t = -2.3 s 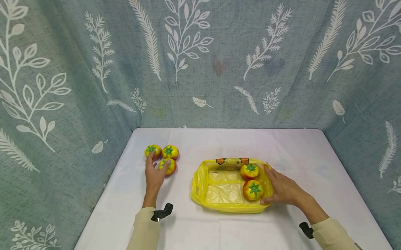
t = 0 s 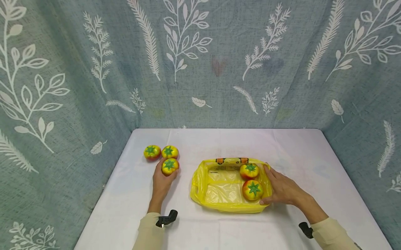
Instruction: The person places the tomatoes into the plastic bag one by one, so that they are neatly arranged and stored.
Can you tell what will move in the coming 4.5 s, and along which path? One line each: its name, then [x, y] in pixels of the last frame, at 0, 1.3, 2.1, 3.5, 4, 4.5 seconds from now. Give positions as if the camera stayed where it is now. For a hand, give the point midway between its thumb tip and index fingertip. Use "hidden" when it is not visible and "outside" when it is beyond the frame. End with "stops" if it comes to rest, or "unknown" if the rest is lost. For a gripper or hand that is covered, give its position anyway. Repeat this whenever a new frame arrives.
yellow-red tomato: [170, 167] [187, 162] [199, 161] [224, 173] [231, 180] [235, 185]
left hand: [164, 164] [182, 159] [194, 158] [220, 170] [226, 179] [230, 184]

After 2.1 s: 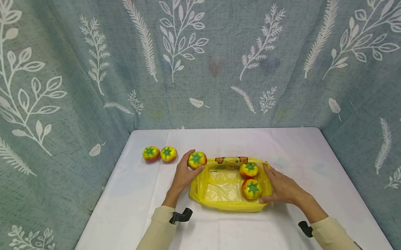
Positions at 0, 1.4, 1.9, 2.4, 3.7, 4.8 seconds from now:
yellow-red tomato: [197, 161] [222, 173] [229, 180] [233, 185] [234, 191] [233, 192]
left hand: [192, 158] [218, 170] [225, 179] [229, 183] [229, 190] [229, 189]

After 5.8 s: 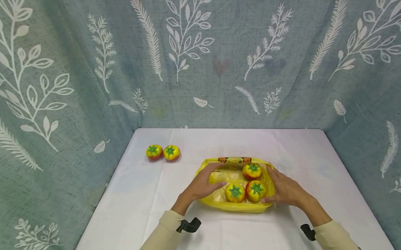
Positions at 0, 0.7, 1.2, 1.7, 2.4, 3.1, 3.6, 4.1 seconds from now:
left hand: [217, 172] [182, 155] [175, 154] [168, 154] [164, 156] [164, 155] [164, 154] [165, 152]

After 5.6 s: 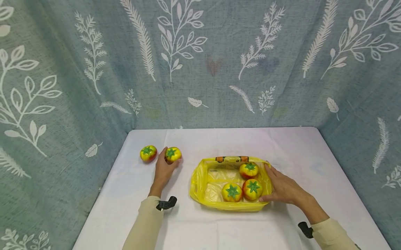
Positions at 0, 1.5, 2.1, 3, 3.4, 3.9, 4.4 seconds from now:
yellow-red tomato: [173, 155] [199, 151] [210, 155] [220, 161] [226, 164] [231, 170] [233, 171]
left hand: [166, 154] [192, 150] [203, 153] [213, 159] [219, 163] [225, 168] [227, 170]

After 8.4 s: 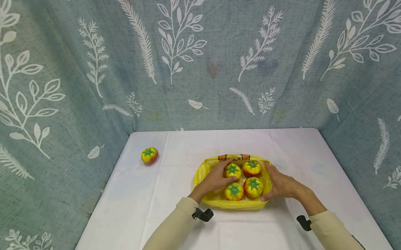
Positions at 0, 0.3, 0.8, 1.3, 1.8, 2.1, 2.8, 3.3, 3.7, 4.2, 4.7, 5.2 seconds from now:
yellow-red tomato: [150, 156] [150, 156] [150, 156] [150, 156] [150, 156] [150, 156] [150, 156] [150, 156] [149, 155] [151, 154] [155, 154] [160, 152]
left hand: [227, 167] [226, 168] [217, 164] [180, 150] [147, 149] [143, 152] [140, 153] unknown

